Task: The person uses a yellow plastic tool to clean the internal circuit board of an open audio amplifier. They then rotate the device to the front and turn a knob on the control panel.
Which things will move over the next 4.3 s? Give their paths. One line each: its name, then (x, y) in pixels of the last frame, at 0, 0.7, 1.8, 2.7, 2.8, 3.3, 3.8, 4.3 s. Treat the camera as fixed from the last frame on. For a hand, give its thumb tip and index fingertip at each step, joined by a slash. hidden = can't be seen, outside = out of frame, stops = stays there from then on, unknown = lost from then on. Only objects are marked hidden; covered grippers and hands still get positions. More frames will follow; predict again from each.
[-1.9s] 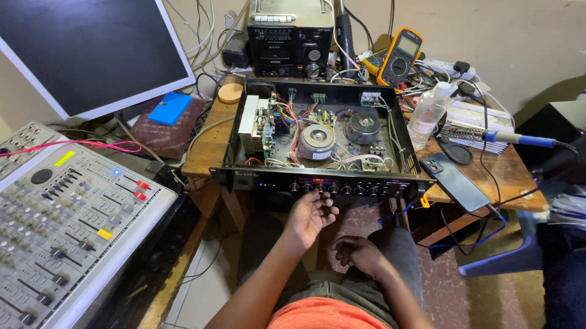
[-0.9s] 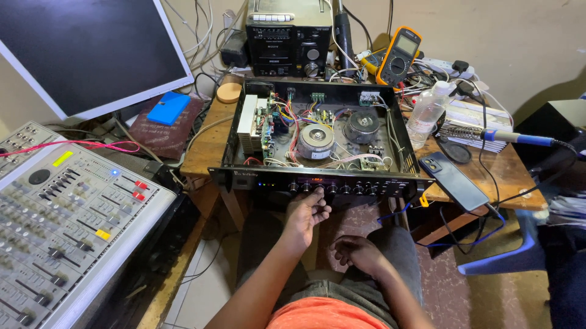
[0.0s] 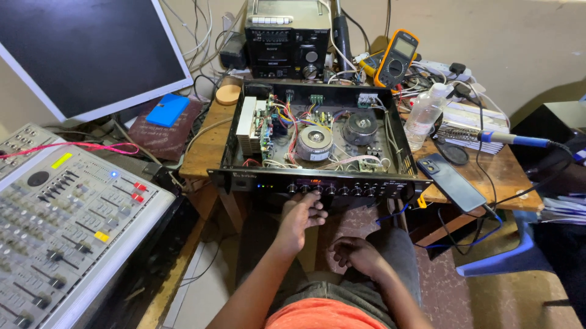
left hand: (318, 194)/(320, 197) (302, 196)/(310, 208) (314, 192)/(313, 166) (314, 198)/(315, 164) (314, 198)/(315, 165) (314, 196)/(314, 166) (310, 188)/(314, 162) (323, 157)/(319, 162)
right hand: (338, 248)/(330, 252) (338, 247)/(330, 251) (330, 192)/(323, 197) (330, 192)/(323, 197) (332, 191)/(323, 197) (335, 190)/(322, 198) (365, 143)/(356, 159) (369, 77)/(374, 81)

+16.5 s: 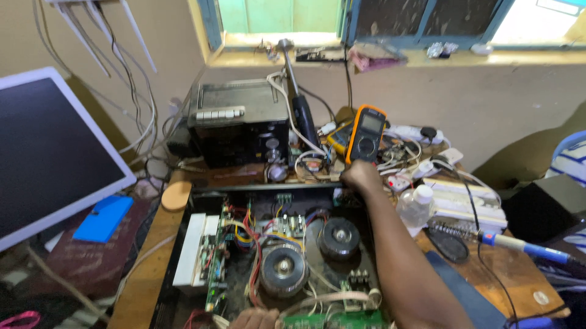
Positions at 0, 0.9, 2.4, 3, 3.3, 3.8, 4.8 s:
left hand: (286, 320)/(281, 317) (278, 321)/(278, 312) (277, 323)/(278, 314) (278, 325)/(276, 313) (278, 326)/(275, 312) stops
right hand: (346, 181)/(350, 182) (347, 180)/(350, 181) (352, 177)/(341, 179) (346, 182)/(340, 177) (350, 180)/(343, 175) (346, 178)/(349, 177) (342, 181)/(347, 182)

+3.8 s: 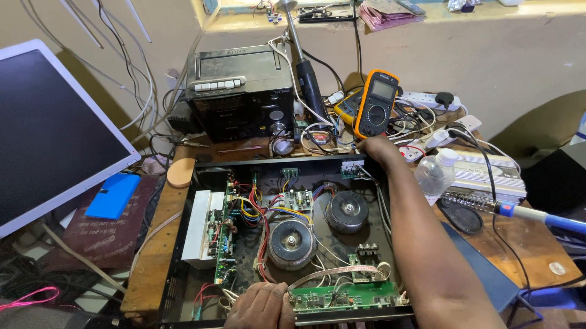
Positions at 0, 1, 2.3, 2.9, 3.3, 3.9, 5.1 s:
black amplifier control knob: hidden hidden hidden outside (335, 328) (333, 320) (335, 328)
left hand: (290, 299)/(286, 285) (290, 301)/(286, 286) (283, 320)/(285, 315) outside outside (335, 328)/outside outside
right hand: (356, 150)/(358, 148) (352, 153)/(357, 154) (346, 260)/(324, 248) outside outside outside outside

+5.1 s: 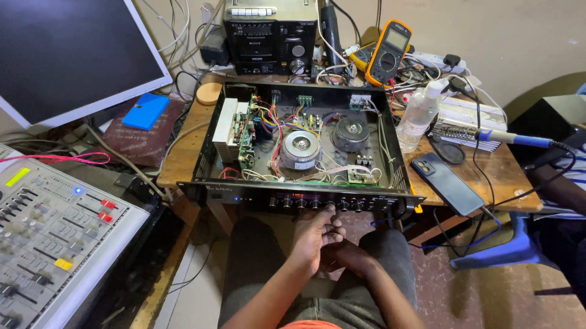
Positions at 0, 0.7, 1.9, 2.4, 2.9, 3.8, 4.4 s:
left hand: (333, 210)/(335, 211) (324, 207)/(340, 214) (304, 208)/(313, 212) (295, 209)/(303, 209) (288, 205)/(295, 212) (284, 205)/(295, 212) (283, 204)/(300, 214)

